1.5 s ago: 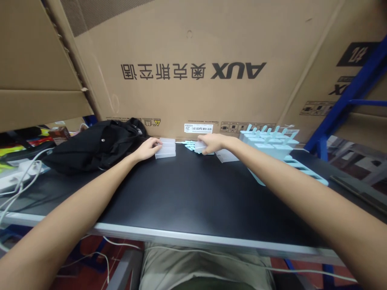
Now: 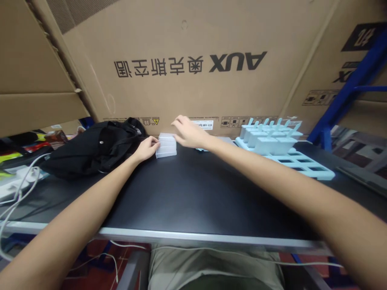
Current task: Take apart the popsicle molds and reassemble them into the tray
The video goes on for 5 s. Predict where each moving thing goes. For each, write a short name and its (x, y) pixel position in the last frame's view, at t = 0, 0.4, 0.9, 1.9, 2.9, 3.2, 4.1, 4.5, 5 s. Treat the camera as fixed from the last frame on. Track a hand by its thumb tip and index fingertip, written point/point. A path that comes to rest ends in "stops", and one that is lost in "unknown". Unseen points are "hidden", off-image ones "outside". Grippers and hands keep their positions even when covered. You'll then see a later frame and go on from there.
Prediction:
translucent popsicle mold cup: (284, 147) (284, 147) hidden hidden (235, 164) (233, 164) (223, 170) stops
light blue popsicle stick: hidden hidden (300, 129) hidden (202, 133) (193, 136) hidden hidden hidden
light blue mold lid: hidden hidden hidden hidden (230, 155) (228, 154) (206, 145) (200, 132) hidden
left hand: (160, 143)/(158, 143) (160, 141)/(158, 142) (159, 140)/(158, 142) (216, 105)/(213, 109) (200, 127)/(197, 126) (193, 138)/(193, 136) (217, 146)/(210, 146) (206, 138)/(200, 135) (205, 146)/(205, 144)
right hand: (176, 135)/(174, 127) (287, 131)/(293, 131) unknown

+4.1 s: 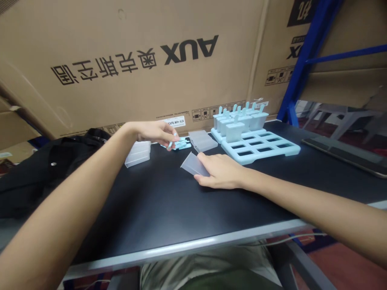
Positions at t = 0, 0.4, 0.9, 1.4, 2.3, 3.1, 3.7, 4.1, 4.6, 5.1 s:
translucent popsicle mold cup: (195, 166) (194, 165) (194, 166) (194, 166) (194, 174) (138, 153) (138, 153) hidden hidden hidden
translucent popsicle mold cup: (234, 133) (234, 133) (234, 133) (234, 133) (234, 133) (234, 133) (236, 132) (241, 125) (235, 129) (208, 156)
light blue mold lid: (172, 144) (170, 131) hidden hidden hidden hidden hidden hidden hidden hidden
light blue popsicle stick: hidden hidden hidden hidden hidden hidden hidden hidden (238, 108) (191, 143)
light blue mold lid: (235, 125) (235, 125) (235, 125) (235, 125) (235, 125) (235, 125) (236, 125) (242, 117) (235, 119) (199, 150)
left hand: (181, 142)/(177, 144) (178, 136)/(172, 133) (178, 144)/(178, 142) (180, 152)/(181, 149) (177, 178)/(181, 167) (130, 151)/(130, 148) (135, 148)/(137, 147) (149, 152)/(149, 154) (167, 157)/(167, 158) (191, 144)/(192, 139)
right hand: (195, 176)/(202, 166) (196, 177)/(203, 167) (196, 177)/(203, 167) (196, 178)/(202, 167) (197, 183)/(192, 160) (210, 145)/(212, 133) (228, 137)/(240, 137) (232, 129)/(244, 128) (226, 132)/(238, 131) (206, 167)/(212, 156)

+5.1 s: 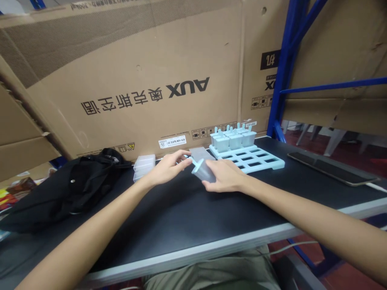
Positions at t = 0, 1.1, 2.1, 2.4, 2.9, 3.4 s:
translucent popsicle mold cup: (205, 172) (205, 184) (202, 183) (201, 184) (189, 176) (144, 170)
light blue mold lid: (198, 166) (196, 178) (169, 156) hidden hidden hidden
left hand: (191, 162)/(192, 157) (195, 183)/(200, 172) (174, 156)/(171, 156) (185, 179)/(188, 164) (178, 182)/(181, 168) (137, 176)/(135, 170)
right hand: (204, 181)/(209, 171) (204, 194)/(205, 179) (204, 197)/(206, 182) (203, 198)/(205, 184) (200, 192)/(201, 178) (200, 189)/(205, 184)

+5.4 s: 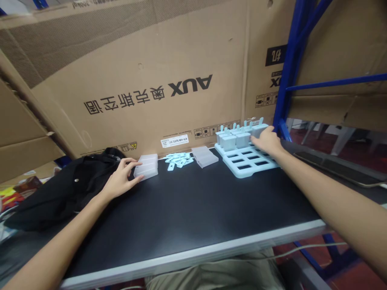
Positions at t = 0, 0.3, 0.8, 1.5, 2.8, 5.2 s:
translucent popsicle mold cup: (259, 133) (246, 126) (209, 159) (206, 169) (207, 170) (200, 148)
light blue popsicle stick: (261, 121) (246, 110) (193, 146) hidden hidden hidden
light blue mold lid: (259, 127) (246, 118) (204, 153) (199, 169) (170, 162) hidden
left hand: (143, 175)/(141, 165) (156, 151)/(156, 147) (189, 140)/(186, 144) (179, 155)/(178, 154) (175, 167)/(172, 160) (192, 173)/(191, 171)
right hand: (252, 135)/(269, 128) (237, 134)/(249, 126) (209, 166)/(210, 156) (210, 174)/(205, 168) (201, 178)/(203, 164) unknown

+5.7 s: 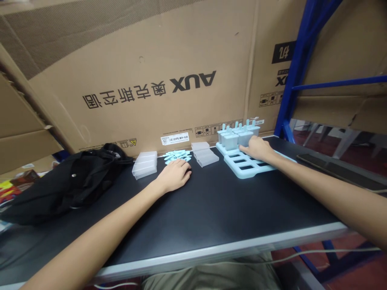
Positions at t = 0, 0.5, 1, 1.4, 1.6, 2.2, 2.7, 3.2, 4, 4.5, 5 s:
translucent popsicle mold cup: (246, 139) (245, 140) (248, 133) (219, 149) (210, 163) (212, 164) (212, 177) (217, 150) (203, 148) stops
light blue popsicle stick: hidden hidden (253, 121) (210, 135) (197, 154) (170, 150) hidden hidden hidden hidden hidden
light blue mold lid: (246, 134) (245, 134) (250, 127) (214, 141) (203, 157) (204, 158) (201, 173) (174, 155) hidden hidden hidden
left hand: (191, 172)/(190, 170) (191, 172)/(190, 171) (190, 172)/(190, 170) (198, 138)/(197, 141) (198, 144)/(196, 148) (169, 151)/(170, 152) (204, 190)/(210, 166) (178, 160)/(172, 157) (175, 163)/(177, 162) (181, 166)/(180, 164) (181, 166)/(181, 165)
right hand: (239, 146)/(250, 144) (238, 145)/(250, 146) (241, 137)/(254, 136) (215, 157)/(223, 150) (209, 173)/(214, 162) (212, 175)/(216, 163) (214, 188)/(211, 172) (219, 164)/(221, 156) (206, 153)/(199, 142) (210, 146)/(206, 140) (232, 140)/(239, 140)

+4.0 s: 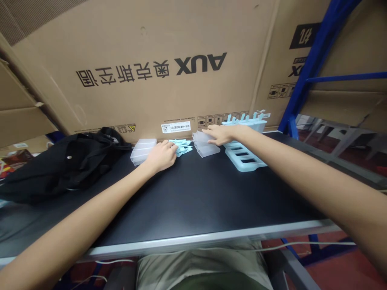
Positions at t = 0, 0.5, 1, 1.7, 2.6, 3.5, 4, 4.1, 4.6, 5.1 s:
translucent popsicle mold cup: (235, 134) (235, 134) (235, 134) (235, 133) (217, 147) (188, 135) (205, 129) (203, 134) (203, 139) (204, 141)
light blue popsicle stick: hidden hidden (235, 120) (234, 120) (181, 129) hidden hidden hidden hidden hidden
light blue mold lid: hidden hidden (236, 128) (234, 127) (209, 144) (182, 135) hidden hidden hidden hidden
left hand: (175, 152)/(177, 151) (181, 154)/(180, 153) (181, 155)/(181, 154) (180, 151)/(181, 151) (184, 127)/(182, 132) (186, 162)/(186, 163) (185, 161)/(188, 158) (186, 159)/(188, 154) (186, 157)/(186, 152) (184, 156)/(184, 153)
right hand: (208, 143)/(201, 132) (213, 136)/(208, 130) (236, 132)/(243, 133) (228, 137)/(242, 136) (218, 156)/(217, 146) (180, 139)/(189, 132) (203, 134)/(198, 123) (208, 137)/(202, 126) (209, 142)/(208, 136) (253, 130)/(265, 120)

